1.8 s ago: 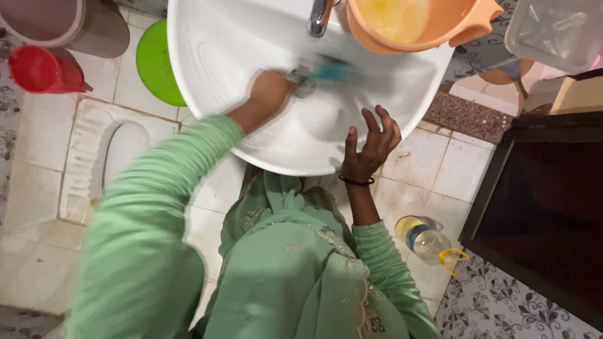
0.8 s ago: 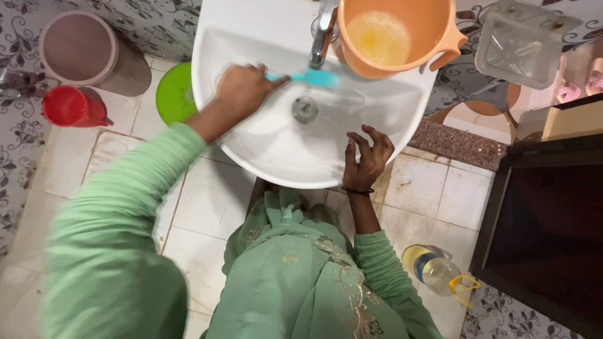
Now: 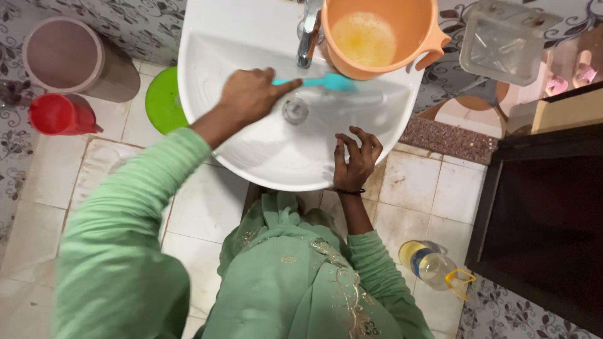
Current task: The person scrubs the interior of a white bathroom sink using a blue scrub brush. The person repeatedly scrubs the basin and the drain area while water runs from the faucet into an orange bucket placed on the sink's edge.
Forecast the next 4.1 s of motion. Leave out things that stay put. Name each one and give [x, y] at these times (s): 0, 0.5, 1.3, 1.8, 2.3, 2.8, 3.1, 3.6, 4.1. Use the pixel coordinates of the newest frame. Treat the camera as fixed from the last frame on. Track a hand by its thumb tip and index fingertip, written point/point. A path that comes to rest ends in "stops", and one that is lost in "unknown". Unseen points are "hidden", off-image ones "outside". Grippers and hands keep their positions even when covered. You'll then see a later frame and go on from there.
blue scrub brush: [311, 82] [275, 85] [217, 75] [323, 107] [233, 78] [218, 75] [297, 106] [243, 89] [354, 105]
left hand: [278, 94]/[300, 83] [248, 95]/[267, 85] [195, 89]/[209, 78] [300, 122]/[312, 110] [223, 83]/[221, 84] [205, 83]/[205, 84] [282, 116]/[283, 114] [228, 101]/[241, 92] [328, 124]/[340, 105]
right hand: [339, 143]/[338, 137] [337, 142]/[336, 136] [338, 138]/[338, 134] [334, 141]/[338, 133] [330, 142]/[337, 134] [324, 142]/[333, 133] [321, 148]/[336, 131] [324, 145]/[336, 128] [326, 142]/[336, 127]

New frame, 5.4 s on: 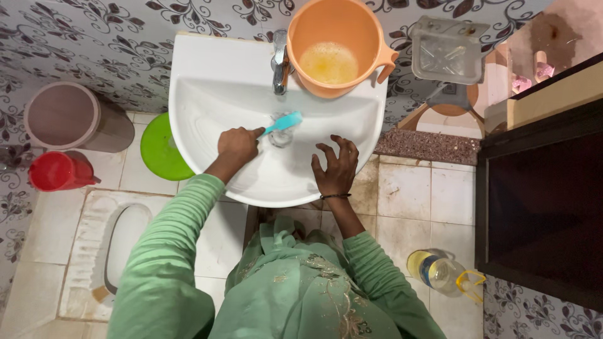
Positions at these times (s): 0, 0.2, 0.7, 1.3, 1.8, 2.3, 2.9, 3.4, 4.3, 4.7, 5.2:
blue scrub brush: [269, 130] [324, 133] [310, 153] [261, 161] [286, 161] [289, 167] [289, 155] [289, 149] [270, 141] [266, 166] [301, 151]
left hand: [255, 144]/[263, 131] [308, 152]/[313, 137] [293, 169]/[301, 154] [249, 174]/[257, 166] [288, 172]/[281, 162] [300, 186]/[308, 178] [176, 111]/[142, 108] [178, 107]/[153, 104] [174, 48]/[157, 44] [179, 96]/[165, 94] [181, 95]/[165, 94]
right hand: [315, 157]/[319, 147] [319, 153]/[323, 144] [323, 157]/[337, 139] [320, 162]/[332, 139] [309, 166]/[310, 155] [298, 179]/[305, 172] [308, 175]/[304, 166] [308, 167]/[302, 159] [292, 158]/[286, 143] [284, 182]/[280, 172] [311, 163]/[311, 158]

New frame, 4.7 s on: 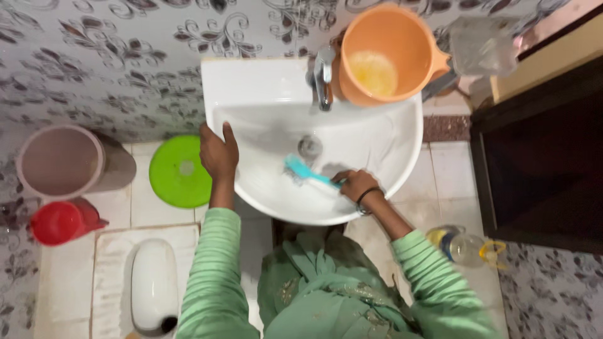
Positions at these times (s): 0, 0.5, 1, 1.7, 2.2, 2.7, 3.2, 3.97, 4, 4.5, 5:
blue scrub brush: [320, 178] [353, 157] [349, 165] [355, 162] [369, 152] [332, 178] [308, 182] [335, 186] [340, 187] [344, 172] [339, 168]
right hand: [343, 190]/[334, 180] [368, 167]/[363, 162] [366, 171]/[359, 169] [371, 170]/[364, 166] [389, 166]/[379, 157] [352, 185]/[343, 180] [330, 190]/[322, 183] [350, 201]/[347, 195] [355, 204]/[353, 198] [360, 189]/[359, 187] [351, 184]/[350, 182]

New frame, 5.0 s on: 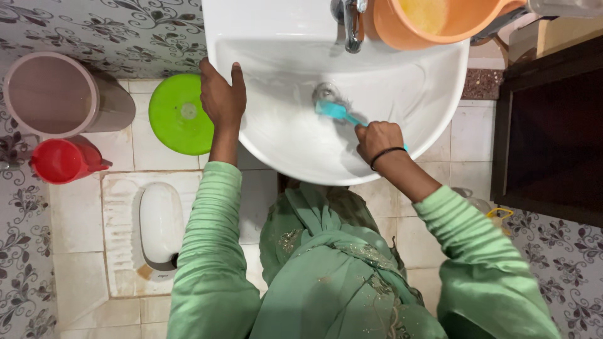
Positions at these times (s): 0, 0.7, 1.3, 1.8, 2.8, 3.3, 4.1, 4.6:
blue scrub brush: [354, 121] [353, 137] [346, 141] [336, 115] [332, 135] [342, 139] [332, 111] [343, 127]
right hand: [366, 140]/[364, 137] [362, 155]/[361, 154] [361, 157]/[357, 153] [342, 131]/[340, 132] [348, 155]/[340, 142] [362, 154]/[353, 145] [341, 131]/[338, 129] [349, 146]/[346, 145]

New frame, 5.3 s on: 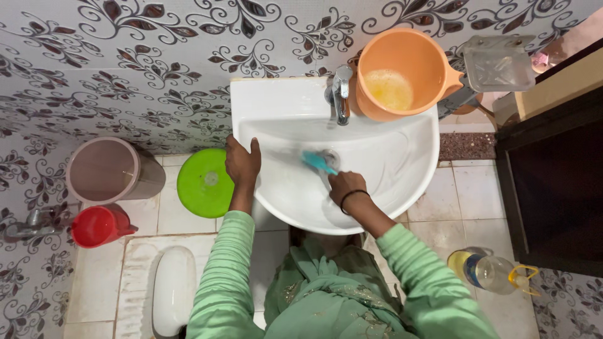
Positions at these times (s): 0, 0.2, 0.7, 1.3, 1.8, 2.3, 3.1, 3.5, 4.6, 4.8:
blue scrub brush: [333, 172] [336, 176] [318, 166] [319, 164] [331, 182] [345, 199] [337, 189] [334, 192] [308, 179] [333, 217]
left hand: [255, 140]/[234, 138] [255, 140]/[234, 138] [255, 141]/[232, 138] [255, 141]/[232, 139] [255, 142]/[233, 139] [256, 143]/[234, 139] [256, 144]/[234, 141] [256, 142]/[233, 140] [240, 135]/[234, 139] [240, 136]/[235, 139]
right hand: [336, 190]/[337, 188] [343, 192]/[342, 191] [327, 182]/[325, 181] [330, 181]/[326, 177] [346, 194]/[337, 188] [366, 209]/[354, 203] [355, 202]/[344, 194] [354, 204]/[343, 195] [325, 193]/[316, 184] [368, 230]/[346, 221]

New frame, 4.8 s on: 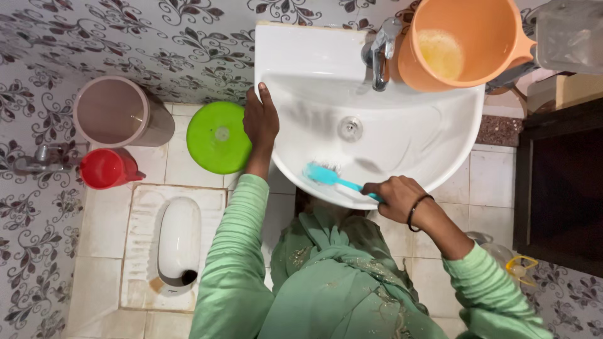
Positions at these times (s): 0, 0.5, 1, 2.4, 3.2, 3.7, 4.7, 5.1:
blue scrub brush: [351, 186] [327, 161] [310, 134] [346, 174] [322, 149] [372, 128] [333, 126] [313, 115]
left hand: [263, 86]/[255, 89] [239, 86]/[259, 79] [243, 84]/[249, 84] [249, 85]/[245, 78] [248, 87]/[249, 82] [251, 89]/[248, 82] [255, 85]/[252, 81] [256, 84]/[256, 82]
right hand: [386, 204]/[364, 191] [358, 170]/[342, 163] [337, 154]/[324, 141] [385, 187]/[364, 176] [354, 168]/[336, 156] [391, 145]/[380, 133] [347, 145]/[339, 135] [339, 138]/[324, 123]

